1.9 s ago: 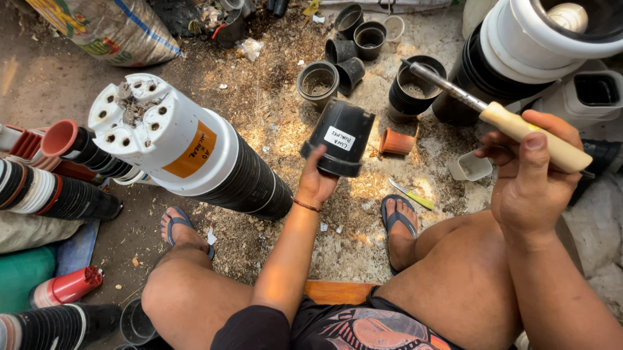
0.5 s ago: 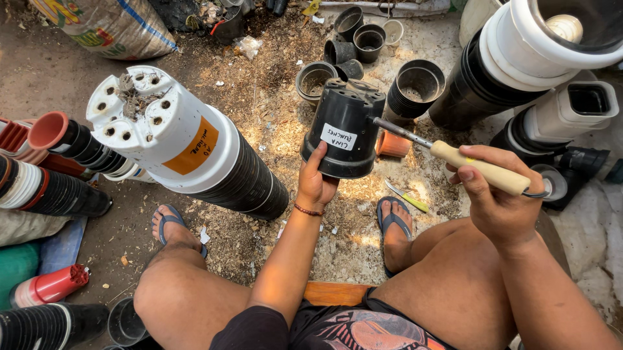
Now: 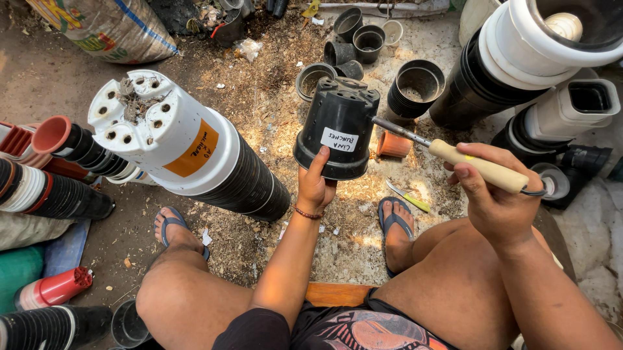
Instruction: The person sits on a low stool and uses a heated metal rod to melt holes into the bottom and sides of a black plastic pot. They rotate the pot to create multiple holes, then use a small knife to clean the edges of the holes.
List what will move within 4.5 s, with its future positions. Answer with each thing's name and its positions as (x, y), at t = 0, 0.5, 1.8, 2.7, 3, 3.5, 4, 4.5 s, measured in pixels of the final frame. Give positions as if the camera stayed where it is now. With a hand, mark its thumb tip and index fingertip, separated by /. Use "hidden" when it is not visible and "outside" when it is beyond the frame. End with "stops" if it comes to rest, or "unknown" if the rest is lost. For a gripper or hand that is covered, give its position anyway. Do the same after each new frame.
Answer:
soldering iron with wooden handle: (441, 149) (436, 149) (430, 159) (425, 160) stops
left hand: (325, 149)/(325, 131) (322, 148)/(321, 129) (313, 144)/(314, 126) (316, 145)/(313, 126) stops
right hand: (460, 165)/(461, 147) (454, 164)/(457, 147) (451, 174)/(452, 157) (439, 177)/(444, 159) stops

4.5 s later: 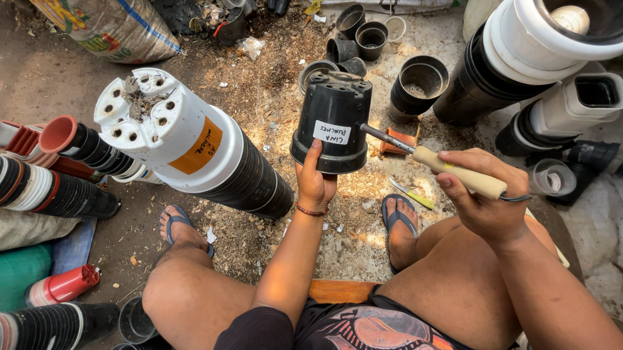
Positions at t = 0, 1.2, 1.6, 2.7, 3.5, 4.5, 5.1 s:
black plastic pot with white label: (332, 122) (336, 126) (337, 126) (333, 141) (343, 135) (336, 134) (335, 133)
soldering iron with wooden handle: (424, 156) (447, 147) (441, 149) (475, 125) (439, 146) stops
left hand: (317, 142)/(314, 123) (306, 141)/(317, 127) (308, 143)/(320, 126) (305, 150)/(321, 143) (311, 147)/(328, 134) (310, 150)/(321, 133) (310, 149)/(320, 131)
right hand: (439, 174)/(444, 154) (477, 164)/(475, 150) (466, 169)/(468, 152) (515, 143)/(508, 131) (465, 160)/(463, 142) (462, 164)/(463, 147) (458, 165)/(459, 148)

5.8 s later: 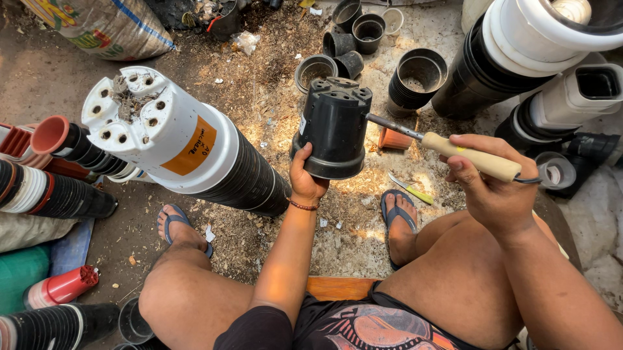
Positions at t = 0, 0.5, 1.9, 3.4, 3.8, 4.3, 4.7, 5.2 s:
black plastic pot with white label: (332, 128) (333, 127) (327, 125) hidden (331, 128) (331, 127) (323, 139) (309, 161)
soldering iron with wooden handle: (433, 141) (434, 142) (422, 149) (420, 150) (419, 151) (414, 152) (459, 145) (480, 151)
right hand: (453, 158)/(455, 140) (453, 158)/(457, 141) (441, 166)/(443, 147) (435, 169)/(439, 151) (432, 170)/(437, 151) (430, 171)/(435, 151) (497, 159)/(490, 147) (541, 159)/(516, 150)

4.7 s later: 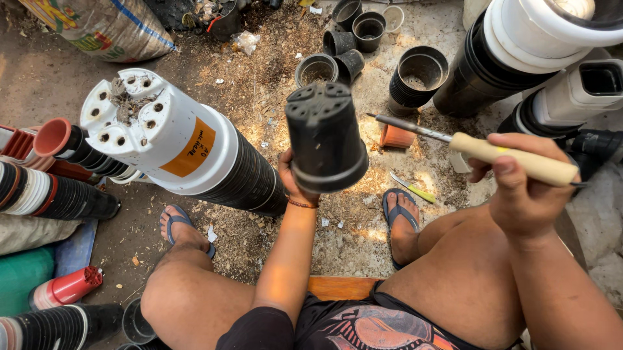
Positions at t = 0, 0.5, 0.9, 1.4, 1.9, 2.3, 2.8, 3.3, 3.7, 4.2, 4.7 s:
black plastic pot with white label: (325, 137) (311, 159) (311, 162) (355, 149) (359, 129) (362, 138) (344, 133) (329, 129) (327, 125) (314, 141) (299, 135)
soldering iron with wooden handle: (463, 143) (485, 148) (482, 149) (597, 106) outside (507, 232) (498, 234) (485, 210) hidden hidden hidden
small knife with yellow-green handle: (413, 188) (413, 188) (413, 188) (413, 188) (413, 188) (413, 188) (413, 188) (413, 188) (402, 177) (449, 103) (346, 121)
left hand: (291, 146)/(306, 130) (296, 155)/(313, 141) (294, 156)/(311, 142) (303, 157)/(327, 136) (333, 143)/(338, 124) (346, 144)/(343, 127) (334, 144)/(328, 133) (325, 139)/(317, 132) (313, 139)/(311, 129) (318, 172)/(317, 165) (312, 168)/(312, 159)
right hand: (502, 157)/(495, 145) (548, 157)/(521, 148) (545, 155)/(520, 150) outside/(596, 150) outside (531, 243)/(514, 237) (516, 243)/(489, 241) (465, 226)/(455, 232) (411, 190)/(414, 195) (432, 126)/(439, 119) (326, 150)/(339, 111)

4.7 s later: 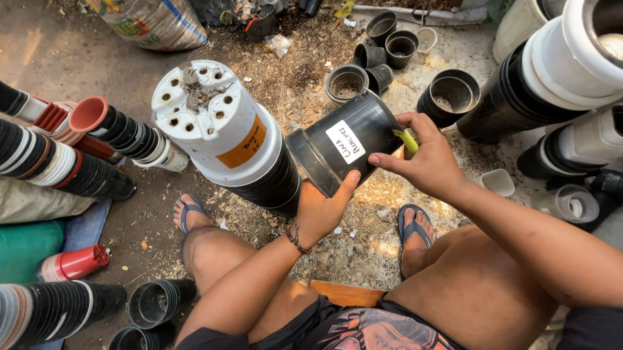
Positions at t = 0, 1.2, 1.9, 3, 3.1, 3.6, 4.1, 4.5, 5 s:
black plastic pot with white label: (346, 142) (358, 152) (340, 149) (355, 169) (358, 168) (351, 165) stops
small knife with yellow-green handle: (402, 134) (419, 102) (398, 126) (416, 134) (420, 133) (404, 147) (391, 158) (460, 108) (382, 172)
left hand: (355, 175)/(355, 166) (348, 197)/(359, 184) (351, 188)/(352, 180) (378, 214)/(376, 205) (375, 209)/(372, 205) (348, 184)/(344, 166) (351, 185)/(354, 174) (349, 190)/(350, 180) (350, 187)/(354, 180)
right hand: (372, 160)/(388, 124) (403, 141)/(401, 117) (386, 157)/(386, 131) (396, 172)/(396, 144) (400, 174)/(400, 146) (400, 162)/(399, 139) (394, 171)/(414, 166) (457, 113)/(478, 128) (383, 184)/(409, 184)

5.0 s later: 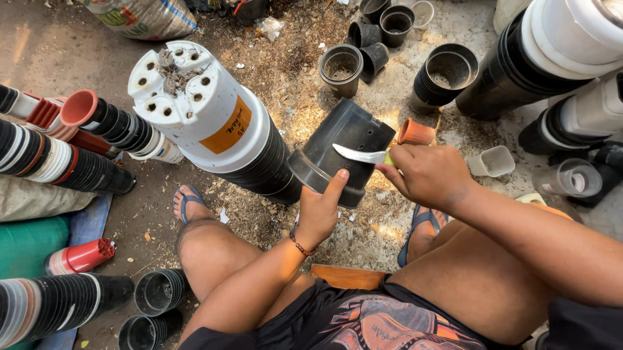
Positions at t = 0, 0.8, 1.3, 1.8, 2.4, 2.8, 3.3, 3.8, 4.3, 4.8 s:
black plastic pot with white label: (343, 152) (344, 156) (347, 162) (347, 149) (347, 150) (355, 149) (350, 138) (358, 140) stops
small knife with yellow-green handle: (377, 157) (381, 157) (432, 119) (371, 178) (451, 100) (424, 109) (402, 136) (376, 160) (437, 100) (373, 167)
left hand: (344, 174)/(348, 166) (346, 180)/(349, 172) (347, 187)/(348, 174) (355, 188)/(359, 178) (359, 184)/(360, 177) (377, 198)/(374, 186) (351, 170)/(357, 166) (357, 176)/(362, 169) (359, 182)/(362, 177) (359, 180)/(359, 169)
right hand: (378, 170)/(405, 169) (380, 169)/(407, 168) (427, 127)/(443, 138) (373, 188)/(399, 186) (443, 103)/(441, 111) (399, 142)/(398, 122) (401, 150)/(415, 140) (379, 172)/(402, 169) (439, 108)/(447, 122) (377, 179)/(400, 175)

